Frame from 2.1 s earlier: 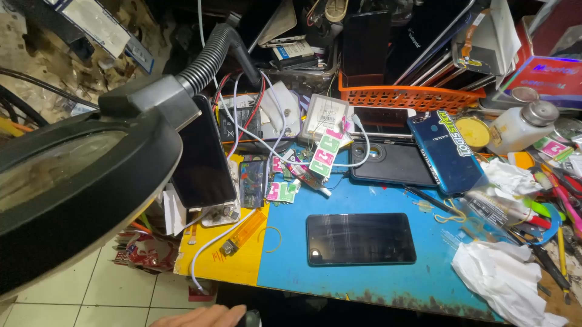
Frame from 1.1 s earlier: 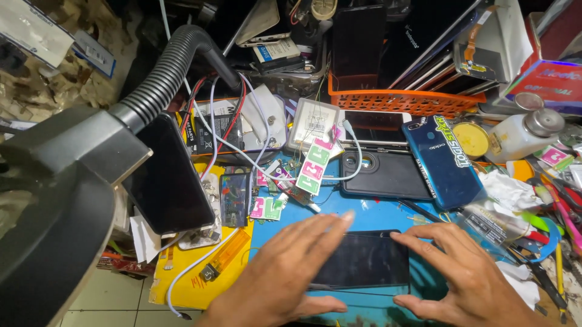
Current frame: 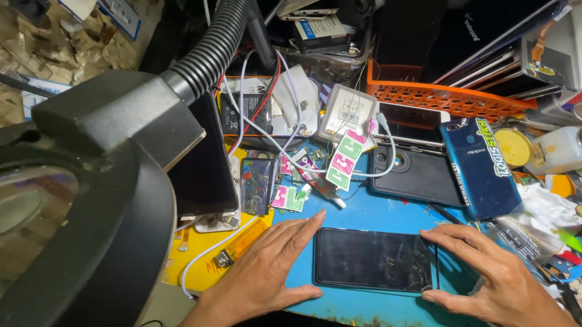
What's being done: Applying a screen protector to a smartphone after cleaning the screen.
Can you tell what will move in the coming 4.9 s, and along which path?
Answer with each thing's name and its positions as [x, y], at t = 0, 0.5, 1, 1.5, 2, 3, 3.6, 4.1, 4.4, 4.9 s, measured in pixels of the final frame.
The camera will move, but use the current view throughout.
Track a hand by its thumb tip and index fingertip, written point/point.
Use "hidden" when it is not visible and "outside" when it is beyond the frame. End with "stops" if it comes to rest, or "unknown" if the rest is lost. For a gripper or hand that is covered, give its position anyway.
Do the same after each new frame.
black-edged glass screen protector: [376, 261] [375, 262] [374, 262] [374, 261] [374, 263] [375, 261] [377, 259] [361, 259] [390, 249] [383, 258]
left hand: [322, 295]/[321, 215] [321, 294]/[320, 214] [323, 287]/[319, 213] [322, 286]/[319, 211] [323, 286]/[320, 208] [320, 280]/[309, 205] [322, 279]/[310, 205] [292, 275]/[281, 212] unknown

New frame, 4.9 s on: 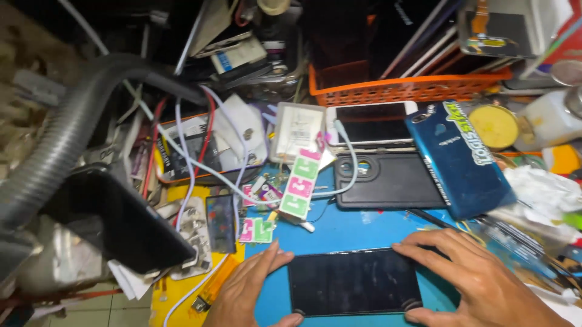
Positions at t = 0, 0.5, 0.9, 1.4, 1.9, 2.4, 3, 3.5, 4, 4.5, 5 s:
black-edged glass screen protector: [354, 282] [346, 285] [347, 284] [343, 285] [342, 284] [341, 282] [341, 281] [341, 280] [342, 284] stops
left hand: [302, 312]/[275, 239] [287, 325]/[267, 245] [286, 321]/[265, 243] [290, 317]/[267, 243] [278, 323]/[275, 246] [280, 325]/[274, 244] [275, 322]/[278, 249] [279, 319]/[274, 249] [278, 326]/[267, 241] [295, 315]/[273, 241] [296, 314]/[280, 244]

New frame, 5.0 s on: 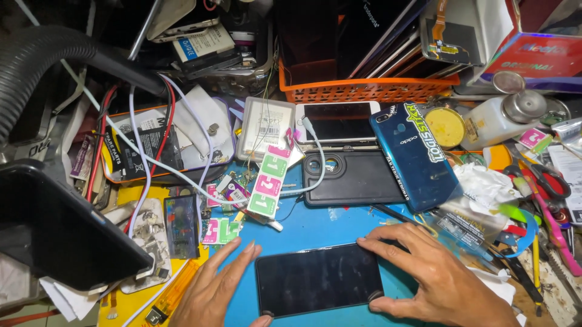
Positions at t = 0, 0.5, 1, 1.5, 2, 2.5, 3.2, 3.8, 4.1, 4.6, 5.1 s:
left hand: [272, 313]/[254, 243] [263, 320]/[253, 252] [260, 326]/[252, 258] outside/[249, 251] [269, 326]/[255, 250] [269, 324]/[255, 251] [272, 318]/[256, 249] [267, 294]/[271, 268] [273, 284]/[263, 264] [272, 297]/[276, 278] [266, 289]/[268, 268]
right hand: [369, 303]/[359, 241] [374, 301]/[362, 241] [379, 302]/[367, 242] [380, 303]/[367, 240] [378, 301]/[363, 238] [373, 304]/[360, 241] [369, 307]/[359, 242] [379, 296]/[359, 241] [376, 292]/[360, 242] [376, 292]/[362, 241] [386, 293]/[370, 236]

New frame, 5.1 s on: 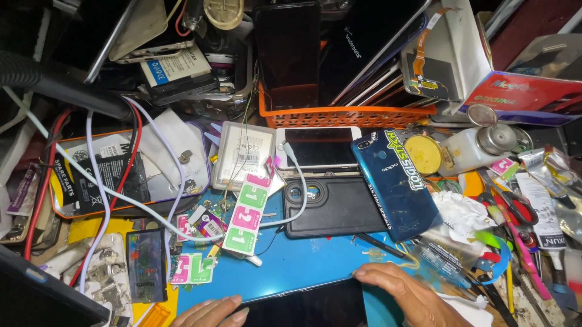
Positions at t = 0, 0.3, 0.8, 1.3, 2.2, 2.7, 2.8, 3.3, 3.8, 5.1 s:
black-edged glass screen protector: [301, 310] [300, 312] [301, 322] [303, 325] [302, 324] [301, 324] [301, 324] outside [300, 326] [305, 325]
left hand: outside/[246, 306] outside/[247, 309] outside/[244, 306] outside/[245, 302] outside/[239, 301] outside/[239, 299] outside/[239, 299] outside/[238, 300] outside/[237, 301] outside/[233, 302]
right hand: outside/[355, 270] outside/[357, 279] outside/[367, 293] outside/[369, 299] outside/[366, 301] outside/[362, 300] outside/[359, 297] outside/[359, 293] outside/[364, 297] outside/[373, 298]

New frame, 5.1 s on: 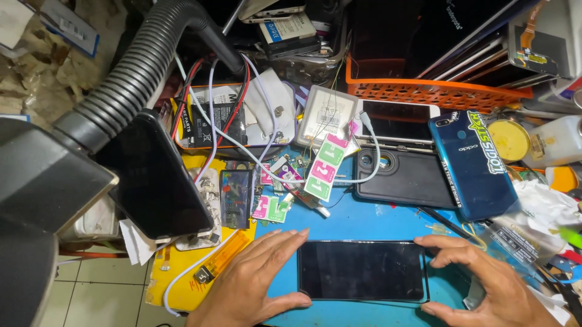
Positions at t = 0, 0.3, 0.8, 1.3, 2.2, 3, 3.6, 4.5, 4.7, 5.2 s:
left hand: [309, 303]/[306, 234] [309, 304]/[305, 234] [309, 304]/[305, 234] [309, 304]/[305, 235] [308, 303]/[305, 234] [310, 302]/[306, 236] [304, 293]/[305, 235] [308, 292]/[305, 229] [310, 290]/[306, 230] [303, 302]/[305, 233]
right hand: [428, 306]/[431, 265] [429, 307]/[431, 263] [430, 306]/[431, 262] [431, 307]/[431, 262] [430, 306]/[432, 262] [430, 306]/[427, 259] [430, 307]/[427, 258] [438, 307]/[421, 261] [441, 306]/[423, 261] [428, 295]/[419, 250]

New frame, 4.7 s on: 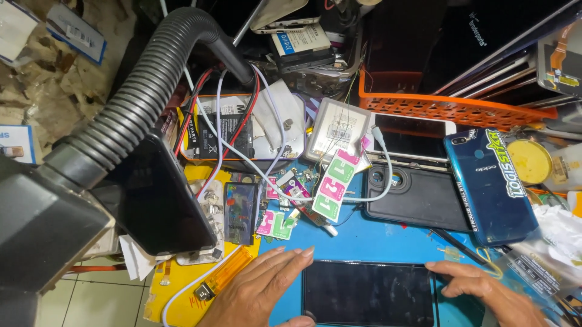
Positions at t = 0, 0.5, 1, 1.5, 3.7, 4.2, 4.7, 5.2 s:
black-edged glass screen protector: [369, 295] [369, 291] [369, 279] [366, 276] [374, 266] [371, 269] [366, 288] [366, 288]
left hand: [314, 317]/[311, 251] outside/[310, 253] [304, 315]/[305, 259] [302, 300]/[298, 261] unknown
right hand: outside/[431, 284] [438, 324]/[429, 274] outside/[430, 292] [449, 311]/[427, 286] [467, 311]/[427, 280] [471, 295]/[429, 287] outside/[447, 287] outside/[452, 290]

